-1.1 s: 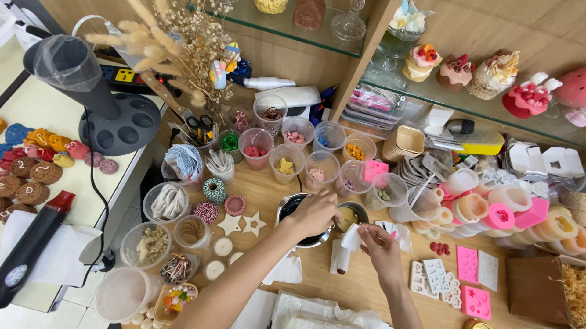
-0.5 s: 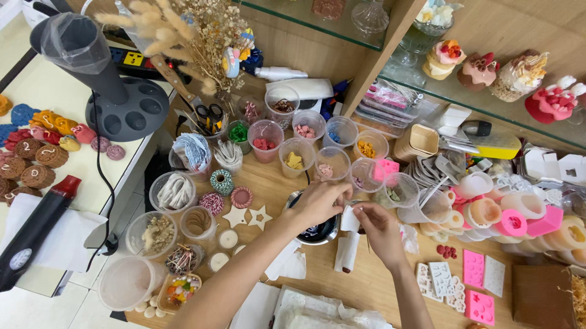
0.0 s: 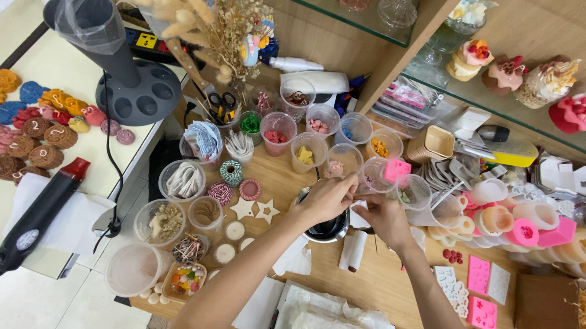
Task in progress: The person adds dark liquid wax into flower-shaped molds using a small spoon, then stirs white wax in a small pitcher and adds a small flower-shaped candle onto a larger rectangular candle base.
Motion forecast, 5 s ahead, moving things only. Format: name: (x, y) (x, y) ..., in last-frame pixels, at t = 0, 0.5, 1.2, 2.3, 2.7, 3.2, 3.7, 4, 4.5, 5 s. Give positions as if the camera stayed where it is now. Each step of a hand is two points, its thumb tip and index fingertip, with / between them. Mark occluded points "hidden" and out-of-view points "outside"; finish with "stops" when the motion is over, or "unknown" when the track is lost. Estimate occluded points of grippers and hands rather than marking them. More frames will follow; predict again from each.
small metal spoon: (361, 195) (338, 210) (331, 205) (326, 212) (327, 210) (330, 210) (331, 219) (337, 221) (331, 213) (326, 214)
left hand: (350, 201)/(350, 188) (316, 212)/(311, 200) (277, 236)/(270, 225) (276, 244)/(269, 236) (276, 244)/(268, 236) (282, 244)/(273, 235) (285, 251)/(276, 237) (285, 250)/(275, 238) (317, 250)/(318, 229) (330, 248)/(332, 214)
right hand: (357, 209)/(358, 196) (353, 209)/(355, 202) (355, 210)/(355, 200) (362, 227)/(352, 215) (362, 224)/(353, 213) (364, 226)/(356, 215) (365, 236)/(354, 223) (371, 238)/(361, 224) (349, 213)/(352, 203) (348, 213)/(352, 205)

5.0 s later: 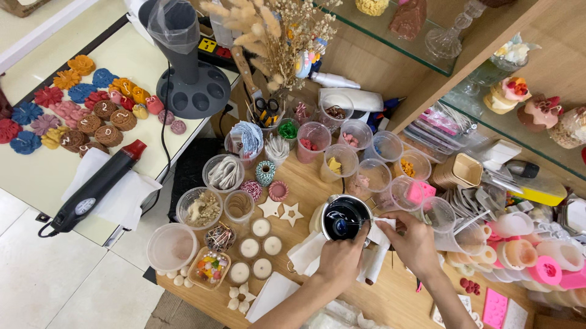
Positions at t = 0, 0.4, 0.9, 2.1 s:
small metal spoon: (357, 222) (358, 218) (344, 221) (354, 200)
small white tissue piece: (381, 231) (383, 228) (367, 218) (359, 213)
left hand: (356, 256)/(362, 223) (352, 233)/(354, 226) (338, 228)/(331, 228) (352, 211)/(358, 199)
right hand: (380, 223)/(385, 216) (384, 218)/(388, 211) (365, 215)/(367, 201) (362, 214)/(361, 200)

